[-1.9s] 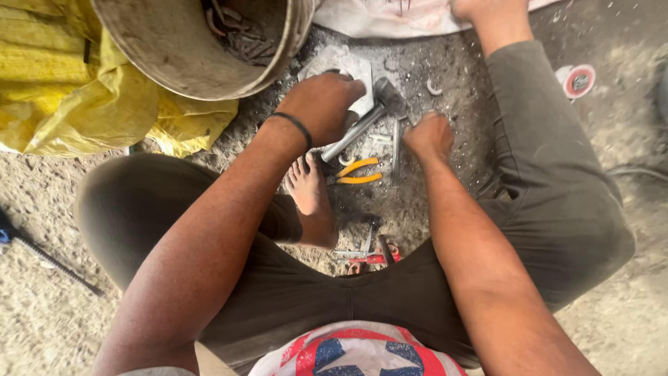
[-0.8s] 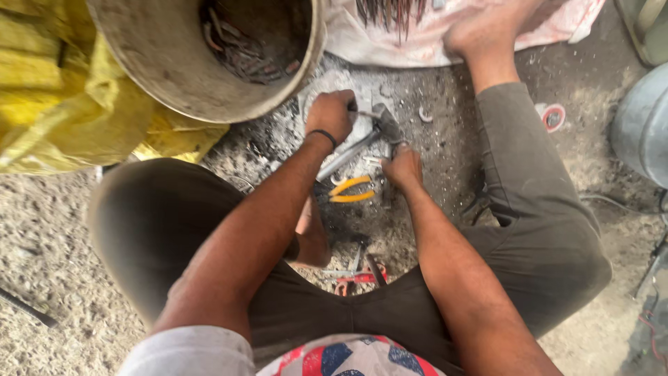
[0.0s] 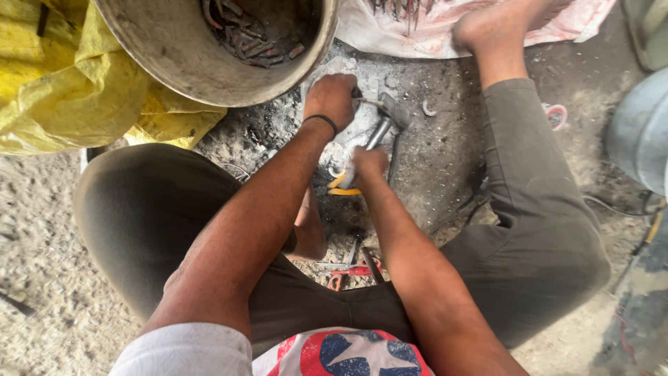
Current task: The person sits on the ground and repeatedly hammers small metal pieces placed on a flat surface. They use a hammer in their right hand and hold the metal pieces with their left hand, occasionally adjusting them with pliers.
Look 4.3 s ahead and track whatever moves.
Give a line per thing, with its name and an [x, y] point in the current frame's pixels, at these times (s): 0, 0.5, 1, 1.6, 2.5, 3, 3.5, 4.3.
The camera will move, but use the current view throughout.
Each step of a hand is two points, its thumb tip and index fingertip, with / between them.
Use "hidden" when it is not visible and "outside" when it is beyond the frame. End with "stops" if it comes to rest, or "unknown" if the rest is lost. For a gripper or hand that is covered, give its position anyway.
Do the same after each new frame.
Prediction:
steel hammer: [380, 132] [421, 132] [442, 126] [404, 132] [424, 125] [431, 119] [445, 113] [401, 127]
right hand: [357, 145]/[361, 145] [397, 140]/[402, 154] [403, 127]/[410, 133] [388, 129]/[389, 132] [394, 121]/[400, 138] [396, 122]/[405, 139] [406, 119]/[413, 132] [382, 138]/[389, 140]

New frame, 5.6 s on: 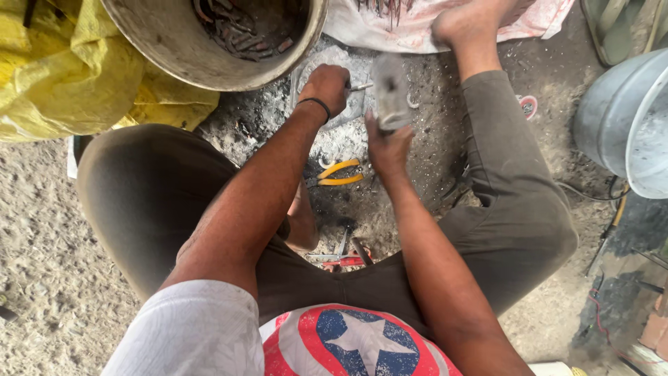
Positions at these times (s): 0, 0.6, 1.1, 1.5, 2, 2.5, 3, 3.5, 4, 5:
steel hammer: [390, 104] [375, 114] [376, 116] [408, 101] [408, 104] [392, 106] [395, 106] [390, 103] [400, 103] [384, 128]
right hand: [365, 119]/[371, 139] [364, 131]/[369, 140] [363, 132]/[370, 137] [377, 112]/[384, 118] [380, 112]/[389, 109] [366, 119]/[372, 125] [373, 120]/[375, 128] [371, 121]/[375, 136] [373, 116]/[374, 131] [371, 116]/[409, 112]

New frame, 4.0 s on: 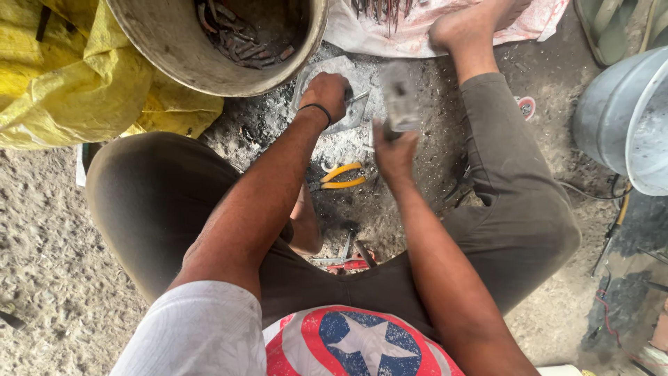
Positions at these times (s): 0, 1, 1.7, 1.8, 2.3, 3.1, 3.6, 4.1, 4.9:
steel hammer: [398, 109] [382, 133] [383, 113] [401, 100] [376, 106] [374, 114] [385, 136] [359, 153] [359, 153]
short thin metal tube piece: [357, 98] hidden [355, 96] [355, 95] [352, 92] [350, 93] [361, 105] [371, 118] hidden
left hand: [339, 100]/[348, 97] [336, 102]/[338, 99] [337, 94]/[343, 91] [339, 95]/[344, 93] [337, 93]/[344, 90] [337, 95]/[343, 92] [358, 94]/[353, 90] [375, 123]/[369, 119] [356, 88]/[349, 79]
right hand: [371, 123]/[373, 137] [370, 123]/[407, 117] [366, 133]/[372, 137] [377, 124]/[383, 134] [364, 131]/[372, 134] [364, 131]/[371, 140] [380, 127]/[391, 130] [381, 102]/[371, 108] [361, 113]/[369, 97]

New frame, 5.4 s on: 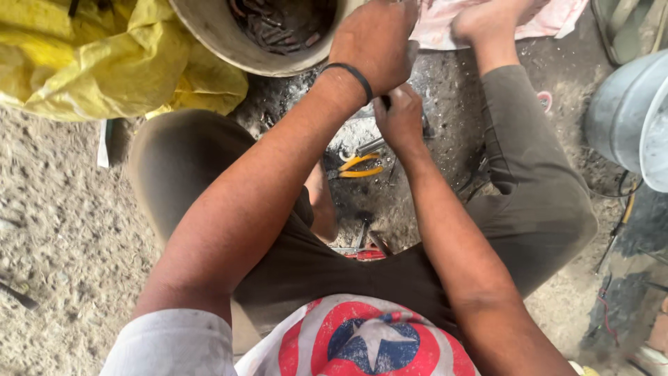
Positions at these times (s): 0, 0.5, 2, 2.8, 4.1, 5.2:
short thin metal tube piece: hidden hidden hidden hidden [433, 63] [396, 74]
left hand: [410, 43]/[405, 22] [418, 26]/[417, 3] [410, 57]/[415, 49] [397, 58]/[399, 49] [439, 64]/[434, 52] [390, 73]/[388, 70]
right hand: [378, 94]/[379, 91] [378, 97]/[380, 91] [377, 92]/[374, 84] [386, 100]/[390, 91] [418, 76]/[420, 84] [407, 79]/[409, 74]

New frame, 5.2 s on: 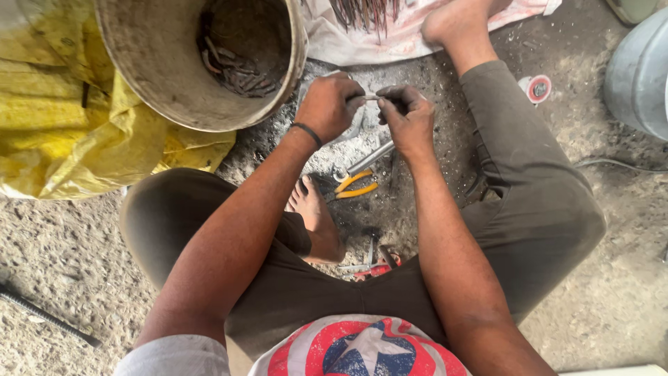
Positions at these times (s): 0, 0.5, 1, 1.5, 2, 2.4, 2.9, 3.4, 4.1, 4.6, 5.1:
steel hammer: [379, 153] [383, 148] [401, 102] [410, 104] [387, 117] [369, 123] [366, 123] [394, 105] [383, 124] [387, 120] [386, 116]
short thin metal tube piece: [369, 98] [350, 107] [351, 108] [352, 107] [349, 109] [348, 106] [346, 106] [353, 105] stops
left hand: [361, 100]/[360, 97] [338, 108]/[339, 107] [338, 112]/[338, 109] [338, 109]/[340, 105] [339, 109]/[338, 104] [337, 106]/[339, 103] [338, 108]/[338, 103] stops
right hand: [383, 100]/[384, 94] [381, 144]/[397, 151] [393, 114]/[394, 123] [404, 107]/[398, 124] [381, 116]/[380, 135] [359, 126]/[363, 137] [361, 122]/[363, 127] [379, 115]/[381, 125] [371, 122]/[369, 129] [373, 120]/[377, 126] [370, 121]/[376, 128]

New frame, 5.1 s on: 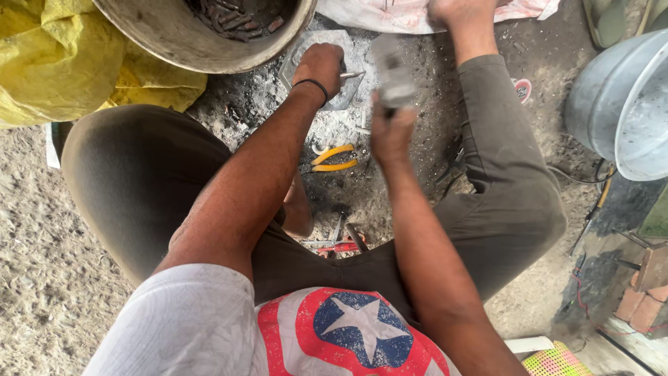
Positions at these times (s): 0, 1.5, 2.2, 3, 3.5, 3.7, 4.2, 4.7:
steel hammer: [392, 92] [379, 95] [382, 92] [375, 93] [379, 93] [380, 93] [371, 95] [384, 92]
right hand: [373, 94]/[375, 102] [364, 96]/[364, 105] [372, 97]/[368, 112] [365, 95]/[367, 104] [369, 97]/[370, 104] [363, 97]/[368, 110] [358, 95]/[365, 108] [373, 97]/[372, 108]

